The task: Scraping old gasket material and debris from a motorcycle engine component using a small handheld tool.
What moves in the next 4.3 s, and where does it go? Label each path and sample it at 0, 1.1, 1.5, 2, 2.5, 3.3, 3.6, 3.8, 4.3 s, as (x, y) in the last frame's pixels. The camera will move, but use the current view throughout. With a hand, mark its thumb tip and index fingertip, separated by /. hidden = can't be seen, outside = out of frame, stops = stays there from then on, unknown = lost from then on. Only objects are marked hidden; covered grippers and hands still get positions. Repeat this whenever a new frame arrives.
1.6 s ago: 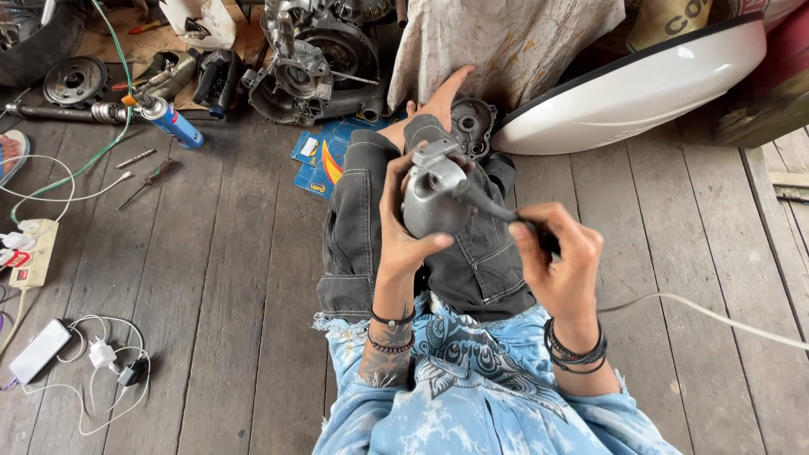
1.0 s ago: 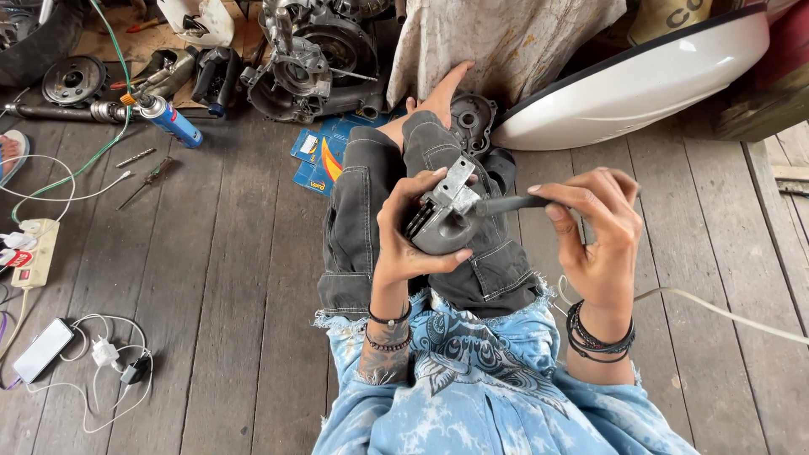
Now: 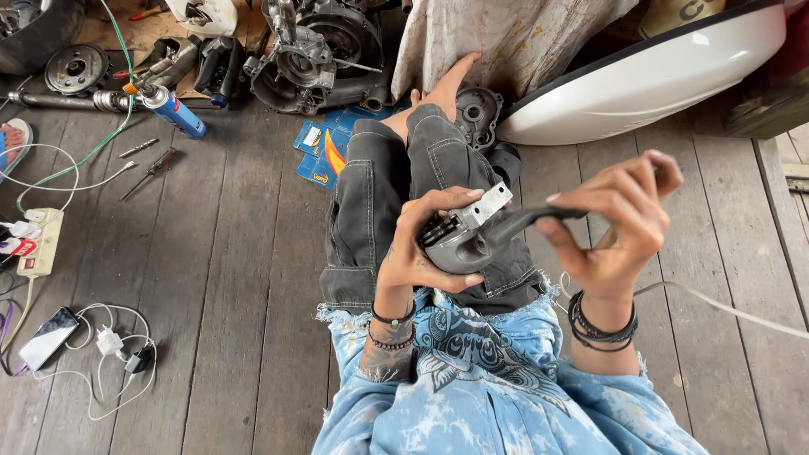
gray metal engine housing: (460, 235) (459, 183) (468, 179) (465, 177) (459, 184) (451, 183) (446, 184) (448, 183) (458, 188)
black-handled cleaning tool: (556, 209) (548, 221) (570, 208) (558, 221) (568, 204) (525, 227) stops
left hand: (478, 281)/(468, 199) (416, 175)/(453, 162) (455, 209)/(445, 158) (472, 202)/(444, 137) (468, 210)/(450, 140) (464, 215)/(434, 145) (459, 214)/(429, 147) (458, 213)/(431, 148) (474, 218)/(444, 151)
right hand: (539, 224)/(549, 208) (509, 222)/(519, 215) (534, 212)/(544, 204) (522, 218)/(533, 212) (533, 205)/(544, 198) (509, 223)/(515, 220) (509, 221)/(517, 225) (507, 221)/(516, 228) (505, 227)/(515, 231)

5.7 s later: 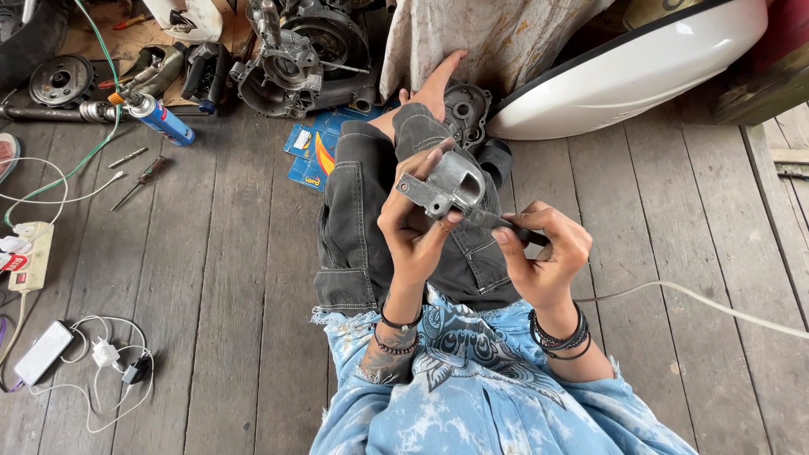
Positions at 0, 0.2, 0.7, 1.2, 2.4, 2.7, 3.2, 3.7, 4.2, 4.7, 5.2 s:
gray metal engine housing: (444, 187) (436, 186) (435, 183) (441, 186) (422, 179) (417, 179) (421, 184) (427, 187) (429, 181) (401, 194) (417, 195)
black-handled cleaning tool: (511, 230) (506, 232) (505, 228) (508, 232) (497, 229) (495, 233) (497, 239) (513, 215) (509, 227) (501, 224) (527, 217)
left hand: (464, 216)/(437, 152) (459, 215)/(430, 151) (457, 215)/(429, 147) (454, 215)/(433, 147) (420, 201)/(405, 140) (431, 211)/(397, 138) (455, 218)/(409, 139) (455, 226)/(417, 149) (395, 198)/(406, 151) (362, 205)/(410, 139) (362, 192)/(454, 145)
right hand: (494, 226)/(504, 226) (493, 227)/(503, 231) (495, 225)/(506, 230) (497, 227)/(505, 232) (482, 224)/(495, 228) (479, 227)/(492, 232) (482, 231)/(492, 234) (500, 211)/(512, 219) (489, 220)/(501, 227) (486, 220)/(497, 225) (478, 241)/(488, 217)

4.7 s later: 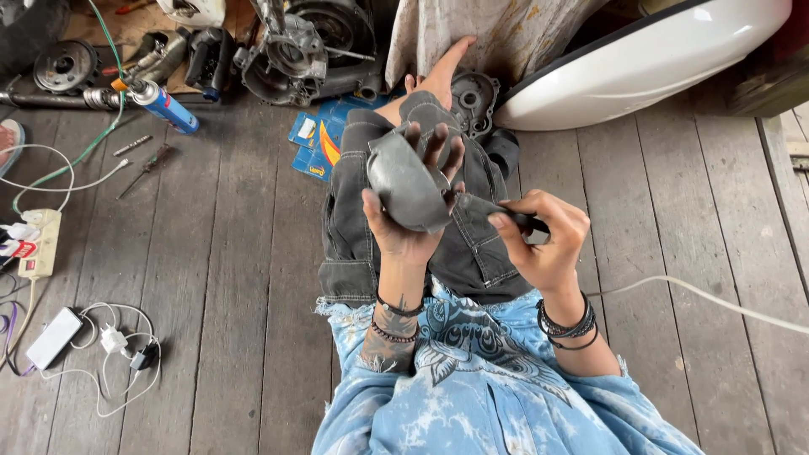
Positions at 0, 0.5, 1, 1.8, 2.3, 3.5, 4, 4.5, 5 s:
gray metal engine housing: (406, 185) (422, 185) (412, 183) (423, 185) (431, 188) (410, 195) (415, 196) (405, 195) (396, 191)
black-handled cleaning tool: (508, 216) (534, 209) (494, 216) (466, 208) (477, 216) (496, 205) (489, 211) (492, 222) (489, 216)
left hand: (366, 195)/(416, 128) (367, 182)/(462, 134) (368, 196)/(424, 147) (449, 236)/(432, 153) (452, 236)/(436, 155) (425, 242)/(407, 155) (425, 244)/(418, 161) (396, 245)/(411, 159) (383, 237)/(393, 150)
right hand: (492, 212)/(503, 217) (483, 234)/(494, 209) (516, 228)/(498, 205) (473, 220)/(475, 205) (479, 216)/(481, 201) (485, 202)/(479, 196) (478, 205)/(468, 199) (484, 212)/(473, 209) (479, 220)/(480, 225)

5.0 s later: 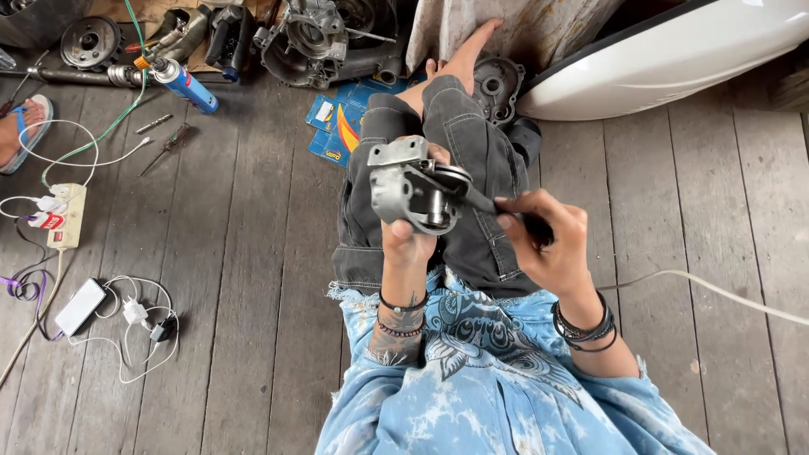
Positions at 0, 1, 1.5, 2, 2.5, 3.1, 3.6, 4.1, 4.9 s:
gray metal engine housing: (413, 187) (417, 202) (435, 216) (416, 217) (430, 181) (449, 183) (429, 168) stops
black-handled cleaning tool: (508, 215) (506, 232) (514, 228) (506, 248) (495, 241) (514, 246) (505, 241) (505, 241) (495, 223)
left hand: (399, 234)/(411, 144) (424, 256)/(418, 160) (464, 265)/(442, 177) (421, 269)/(422, 163) (407, 237)/(434, 141) (452, 223)/(456, 141) (408, 177)/(430, 125) (407, 186)/(429, 129) (412, 187)/(424, 123)
right hand: (497, 219)/(498, 224) (492, 225)/(492, 232) (505, 227)/(501, 231) (490, 243)/(489, 250) (485, 235)/(482, 239) (501, 239)/(497, 240) (485, 231)/(483, 233) (484, 233)/(480, 235) (489, 218)/(488, 220)

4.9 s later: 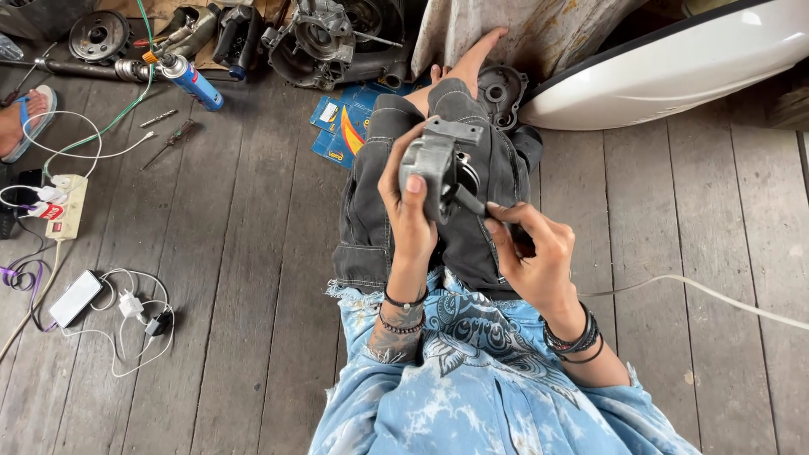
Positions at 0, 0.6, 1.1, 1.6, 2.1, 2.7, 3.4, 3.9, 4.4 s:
gray metal engine housing: (436, 167) (450, 163) (446, 167) (448, 174) (462, 174) (479, 183) (460, 175) (451, 169) (449, 171)
black-handled cleaning tool: (498, 220) (515, 211) (514, 221) (515, 222) (529, 216) (545, 214) (527, 218) (520, 215) (520, 219)
left hand: (419, 178)/(432, 117) (447, 182)/(450, 119) (443, 187)/(443, 123) (448, 201)/(448, 128) (460, 203)/(459, 131) (486, 218)/(480, 140) (458, 201)/(458, 131) (444, 195)/(447, 128) (444, 194)/(444, 125)
right hand: (492, 214)/(490, 217) (502, 204)/(501, 208) (498, 212)/(500, 218) (498, 213)/(500, 219) (505, 206)/(507, 213) (515, 205)/(518, 211) stops

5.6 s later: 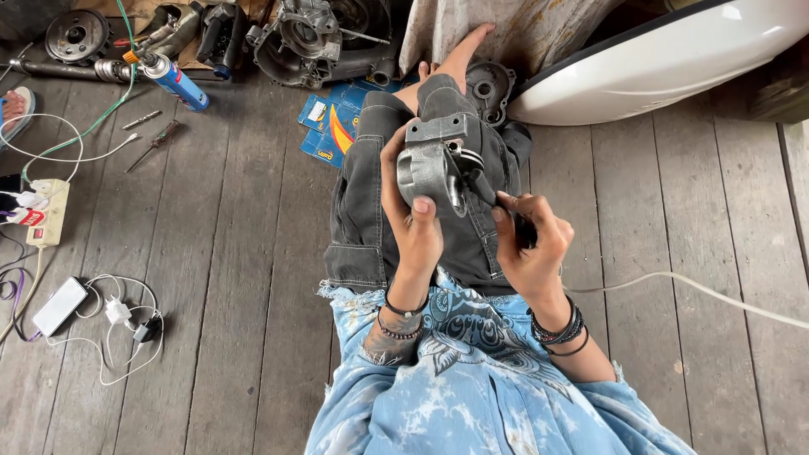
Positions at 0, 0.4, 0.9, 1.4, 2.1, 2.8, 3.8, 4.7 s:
gray metal engine housing: (434, 166) (434, 175) (411, 186) (416, 201) (414, 206) (411, 196) (418, 198) (425, 199)
black-handled cleaning tool: (507, 214) (511, 209) (524, 195) (516, 216) (507, 219) (496, 215) (491, 222) (488, 231)
left hand: (418, 202)/(409, 124) (447, 228)/(415, 133) (375, 234)/(384, 131) (426, 256)/(406, 160) (418, 253)/(418, 162) (412, 243)/(416, 158) (424, 246)/(423, 161) (441, 250)/(432, 166)
right hand: (499, 201)/(501, 207) (497, 194)/(501, 199) (526, 200)/(523, 192) (486, 213)/(495, 216) (483, 221)/(487, 216) (482, 214)/(487, 207) (480, 223)/(490, 219) (478, 234)/(493, 229)

